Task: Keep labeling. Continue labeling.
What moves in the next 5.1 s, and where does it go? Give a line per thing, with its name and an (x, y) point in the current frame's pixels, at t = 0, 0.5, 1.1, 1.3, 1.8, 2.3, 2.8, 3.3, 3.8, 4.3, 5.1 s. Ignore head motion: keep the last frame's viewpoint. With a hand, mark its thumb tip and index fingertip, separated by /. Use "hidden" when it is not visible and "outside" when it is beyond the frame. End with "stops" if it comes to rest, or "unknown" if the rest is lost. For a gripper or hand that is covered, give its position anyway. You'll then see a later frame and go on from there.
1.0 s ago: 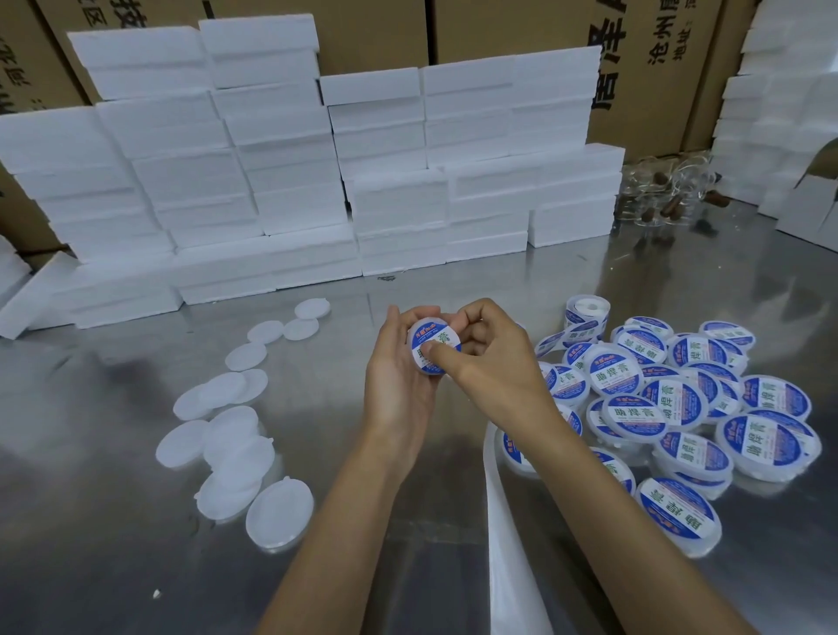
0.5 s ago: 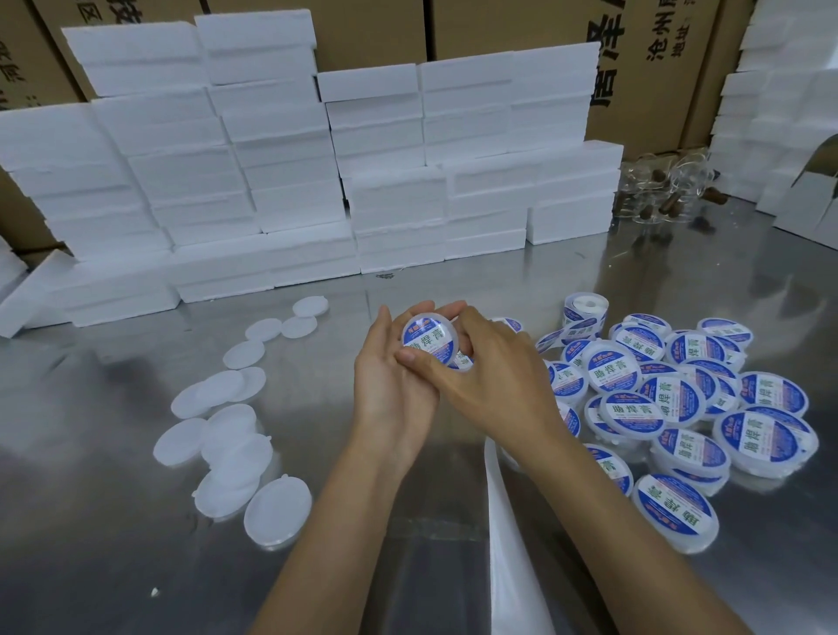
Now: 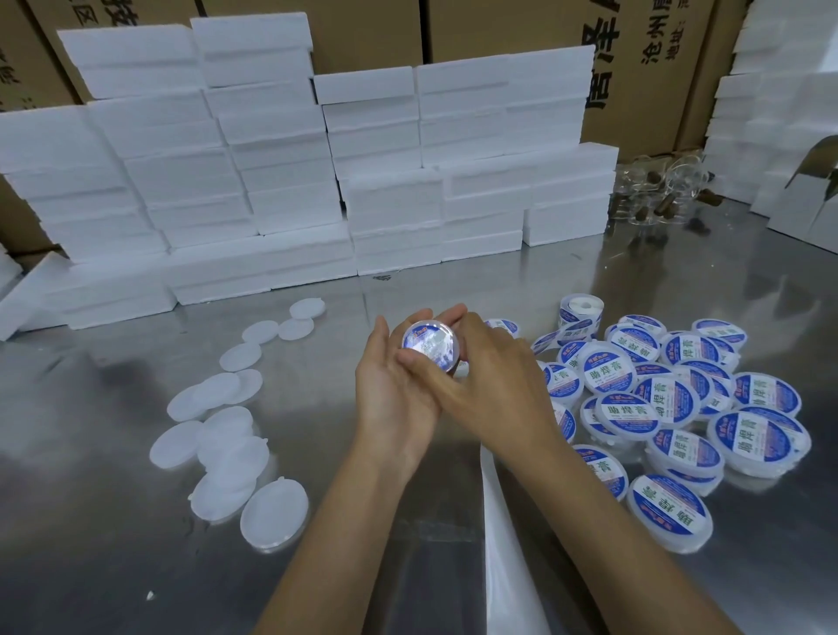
small round tub with blue label: (429, 344) (433, 350) (437, 347) (484, 323) (639, 325) (634, 341) stops
small round white plastic tub: (306, 308) (306, 308) (306, 308) (306, 308) (306, 308) (306, 308) (302, 309) (328, 327) (427, 355) (456, 377) (460, 367)
label roll with white backing strip: (495, 495) (495, 495) (495, 495) (495, 495) (495, 495) (495, 495) (495, 495) (495, 495) (488, 454) (486, 444) (462, 434)
left hand: (390, 317)/(438, 317) (422, 321)/(454, 321) (423, 324)/(449, 318) (432, 323)/(449, 307) (397, 348)/(411, 343) (329, 348)/(324, 336) (316, 349)/(324, 340) (322, 325)/(344, 309) (460, 350)/(450, 344) (477, 376)/(464, 346) (482, 378)/(486, 345)
right hand: (406, 348)/(444, 345) (451, 320)/(457, 340) (460, 332)/(471, 365) (509, 312)/(513, 353) (597, 328)/(613, 371) (329, 320)/(337, 314) (304, 319)/(307, 298) (318, 342)/(319, 302) (553, 343)/(546, 338) (511, 359)/(529, 357) (492, 375)/(495, 355)

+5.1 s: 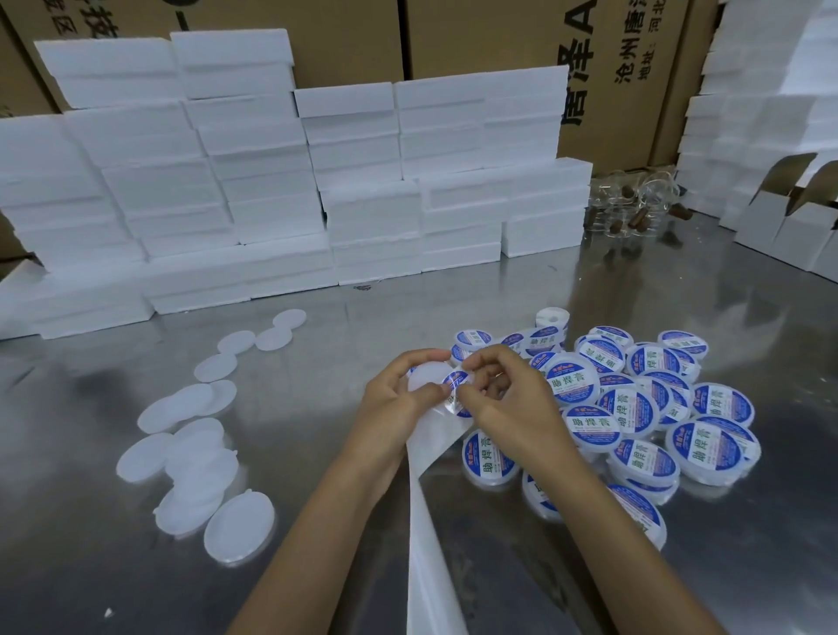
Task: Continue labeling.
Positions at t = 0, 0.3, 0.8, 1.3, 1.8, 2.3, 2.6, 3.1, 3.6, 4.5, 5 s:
small round white plastic tub: (427, 378) (418, 376) (415, 376) (406, 376) (402, 382) (402, 385) (402, 382) (386, 355) (396, 356) (411, 362) (409, 361)
label roll with white backing strip: (427, 445) (418, 443) (413, 438) (410, 444) (405, 458) (402, 461) (409, 459) (413, 480) stops
round blue and white sticker: (457, 393) (448, 392) (445, 393) (438, 394) (427, 410) (415, 418) (458, 387) (395, 354) (399, 356) (412, 362) (410, 361)
left hand: (450, 390)/(454, 357) (440, 390)/(446, 354) (443, 378)/(440, 355) (437, 367)/(433, 357) (434, 374)/(432, 371) (436, 382)/(431, 370) (434, 361)/(422, 347) (349, 321)/(393, 322) (371, 320)/(407, 323) (376, 320)/(421, 330) (412, 351)/(422, 332)
right hand: (460, 386)/(463, 367) (448, 383)/(464, 378) (442, 387)/(462, 389) (437, 387)/(460, 391) (432, 404)/(448, 395) (423, 429)/(433, 426) (464, 385)/(476, 356) (398, 349)/(407, 322) (403, 350)/(412, 322) (419, 336)/(440, 365) (434, 332)/(444, 370)

